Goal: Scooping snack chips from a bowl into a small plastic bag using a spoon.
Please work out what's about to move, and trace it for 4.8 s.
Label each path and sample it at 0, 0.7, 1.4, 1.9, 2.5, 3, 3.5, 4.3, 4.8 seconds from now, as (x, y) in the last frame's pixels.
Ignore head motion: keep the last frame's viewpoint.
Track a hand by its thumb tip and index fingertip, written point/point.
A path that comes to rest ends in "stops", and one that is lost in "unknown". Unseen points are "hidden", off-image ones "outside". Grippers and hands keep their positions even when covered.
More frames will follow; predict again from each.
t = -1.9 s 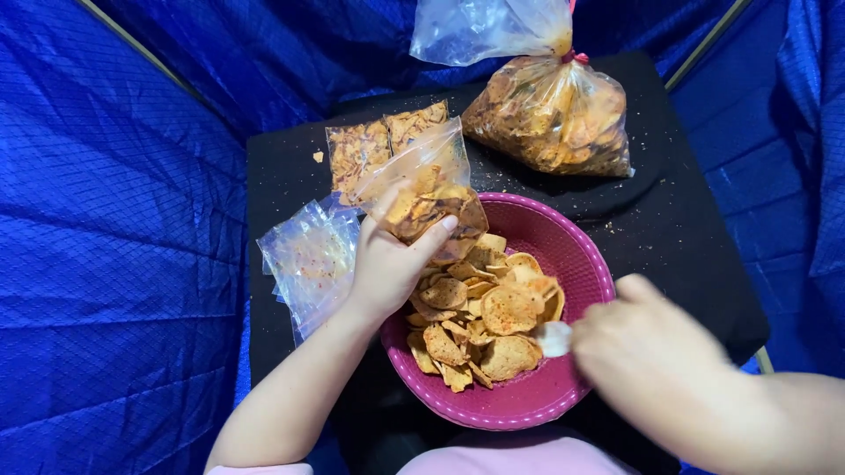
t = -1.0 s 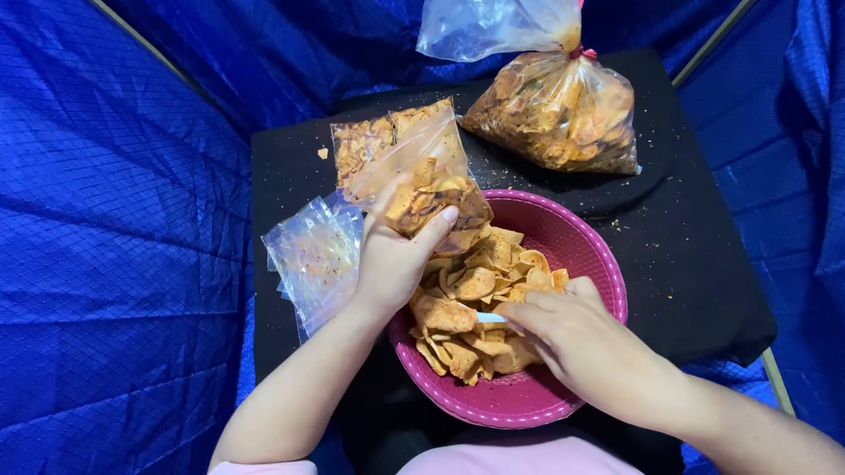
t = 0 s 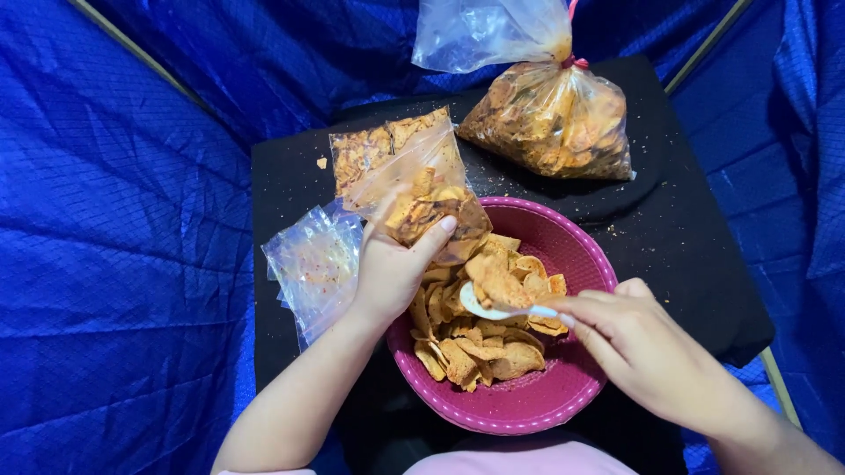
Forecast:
white plastic spoon: (510, 309) (511, 321) (491, 299) (482, 339) (464, 329) (568, 181) (532, 185) (539, 323) (503, 322)
small open zip bag of chips: (422, 198) (422, 197) (428, 198) (429, 199) (428, 199) (460, 237) (472, 251) (425, 202) (438, 209)
left hand: (450, 225)/(423, 188) (450, 227)/(421, 187) (457, 228)/(433, 193) (458, 229)/(439, 194) (456, 228)/(432, 192) (485, 270)/(477, 205) (490, 283)/(486, 215) (453, 226)/(437, 201) (462, 235)/(446, 184)
right hand: (565, 324)/(539, 308) (578, 347)/(547, 321) (517, 321)/(519, 323) (502, 341)/(523, 358) (510, 340)/(492, 330) (648, 190)/(614, 177) (610, 184)/(576, 178) (598, 344)/(580, 322) (488, 337)/(492, 339)

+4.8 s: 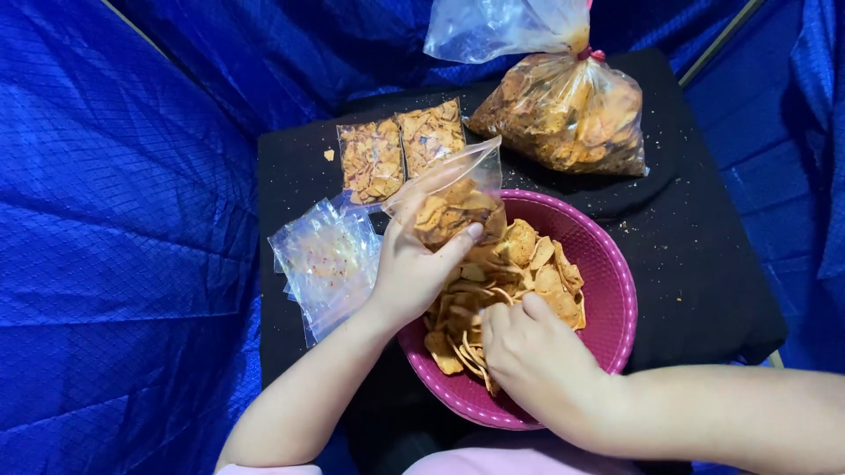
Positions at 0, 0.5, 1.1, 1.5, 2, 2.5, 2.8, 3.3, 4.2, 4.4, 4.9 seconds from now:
white plastic spoon: (515, 317) (485, 316) (487, 335) (489, 314) (512, 277) (492, 278) (493, 286) (476, 272) (484, 298) (497, 286) (507, 273)
right hand: (498, 332)/(502, 333) (506, 326)/(492, 322) (513, 346)/(493, 335) (534, 329)/(518, 327) (562, 306)/(545, 282) (547, 303)/(518, 274) (537, 299)/(518, 284) (536, 276)/(508, 262) (546, 301)/(513, 288) (556, 289)/(528, 277) (569, 290)/(543, 276)

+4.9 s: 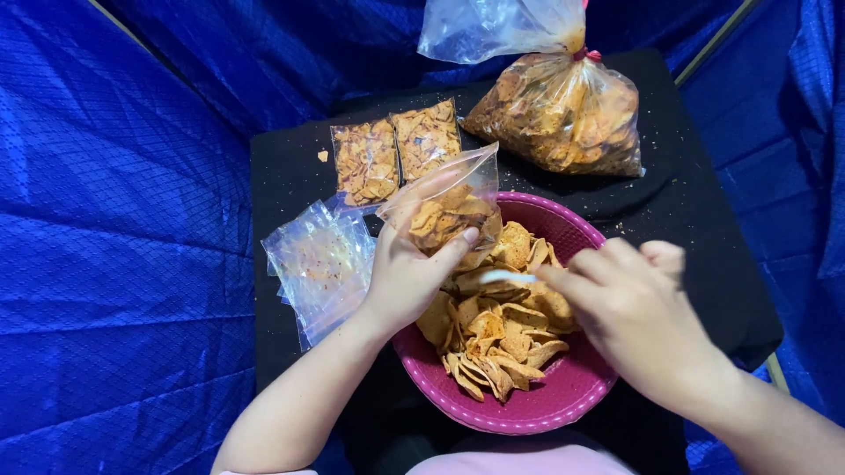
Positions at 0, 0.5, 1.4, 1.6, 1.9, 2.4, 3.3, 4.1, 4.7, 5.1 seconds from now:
white plastic spoon: (506, 277) (551, 261) (511, 287) (503, 293) (491, 301) (484, 271) (533, 159) (496, 197) (548, 255) (505, 301)
small open zip bag of chips: (448, 207) (471, 182) (509, 175) (519, 195) (512, 202) (507, 187) (467, 242) (466, 240) (447, 215) (441, 210)
left hand: (473, 232)/(459, 178) (493, 211)/(485, 159) (531, 191)/(529, 149) (525, 221)/(536, 177) (518, 229)/(528, 178) (516, 211)/(527, 163) (479, 277)/(485, 213) (483, 265)/(480, 204) (466, 237)/(455, 188) (465, 226)/(446, 174)
right hand: (569, 295)/(542, 280) (619, 291)/(598, 264) (529, 302)/(517, 303) (510, 319)/(529, 334) (514, 310)/(507, 323) (539, 270)/(510, 269) (593, 153)/(582, 148) (554, 201)/(539, 188) (592, 270)/(598, 275) (514, 299)/(521, 308)

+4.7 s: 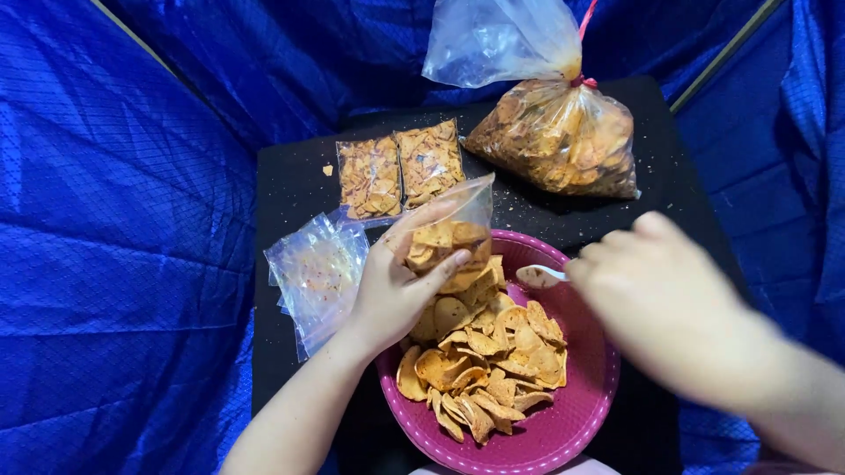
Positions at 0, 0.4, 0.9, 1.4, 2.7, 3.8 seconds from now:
white plastic spoon: (545, 276) (502, 320) (486, 328) (467, 337) (538, 186) (514, 226)
small open zip bag of chips: (446, 235) (440, 230) (442, 229) (443, 228) (470, 272) (464, 271)
left hand: (464, 257)/(455, 209) (463, 246)/(447, 195) (462, 244)/(443, 195) (461, 248)/(447, 202) (480, 295)/(474, 216) (477, 282)/(470, 242)
right hand: (588, 292)/(594, 298) (511, 318)/(518, 327) (504, 332)/(493, 335) (514, 330)/(492, 328) (594, 190)/(581, 181) (546, 215)/(561, 212)

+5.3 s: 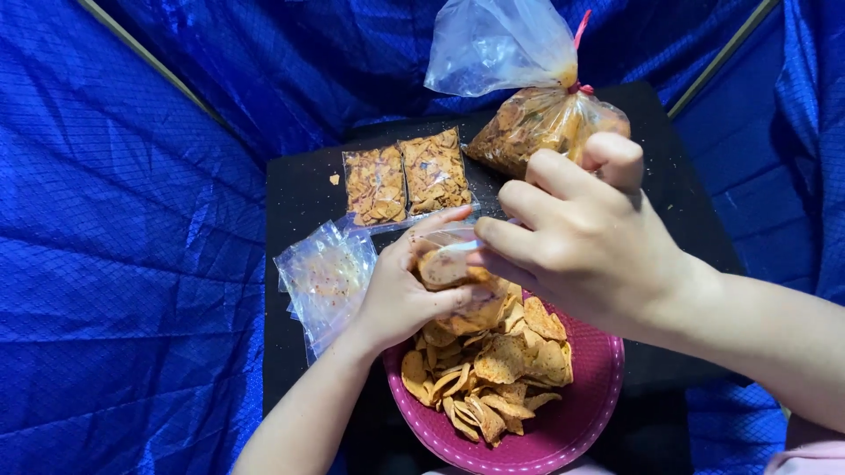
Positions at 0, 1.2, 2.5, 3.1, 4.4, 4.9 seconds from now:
white plastic spoon: (459, 249) (502, 259) (480, 325) (539, 280) (497, 208) (489, 210)
small open zip bag of chips: (463, 277) (449, 225) (449, 223) (468, 241) (475, 254) (476, 254)
left hand: (481, 289)/(469, 213) (472, 263)/(453, 221) (472, 258)/(457, 220) (477, 289)/(463, 227) (484, 299)/(475, 236) (482, 299)/(476, 241)
right hand: (469, 234)/(511, 239) (535, 257)/(529, 257) (530, 326)/(506, 315) (598, 283)/(573, 264) (560, 204)/(526, 193) (582, 173)/(530, 186)

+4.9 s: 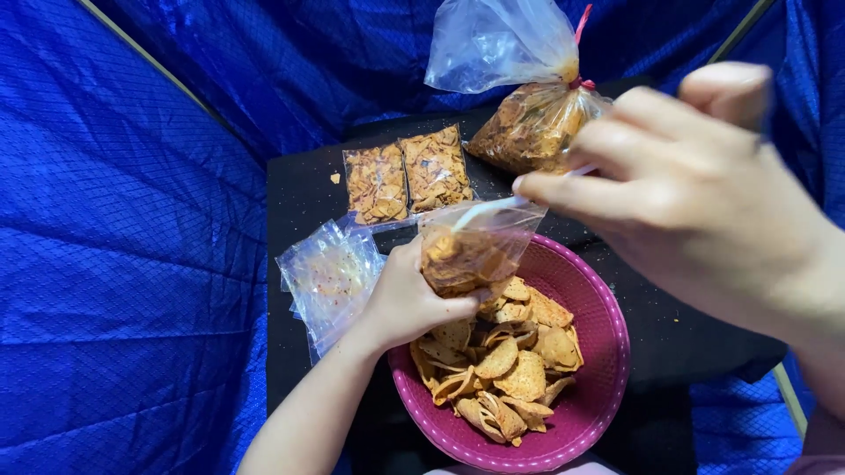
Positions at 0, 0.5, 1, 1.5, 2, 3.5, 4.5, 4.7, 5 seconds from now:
white plastic spoon: (486, 210) (496, 220) (495, 198) (513, 282) (478, 285) (506, 266) (465, 302) (458, 307) (457, 308)
small open zip bag of chips: (474, 253) (475, 253) (468, 245) (446, 225) (445, 221) (440, 220) stops
left hand: (481, 298)/(474, 240) (476, 299)/(474, 245) (476, 295)/(473, 249) (469, 268)/(449, 223) (469, 258)/(440, 225) (468, 255)/(446, 220) (468, 249)/(433, 218) stops
right hand: (578, 171)/(526, 185) (591, 191)/(536, 190) (574, 179)/(546, 176) (565, 285)/(549, 270) (485, 306)/(497, 312) (542, 262)/(526, 249) (492, 296)/(484, 296) stops

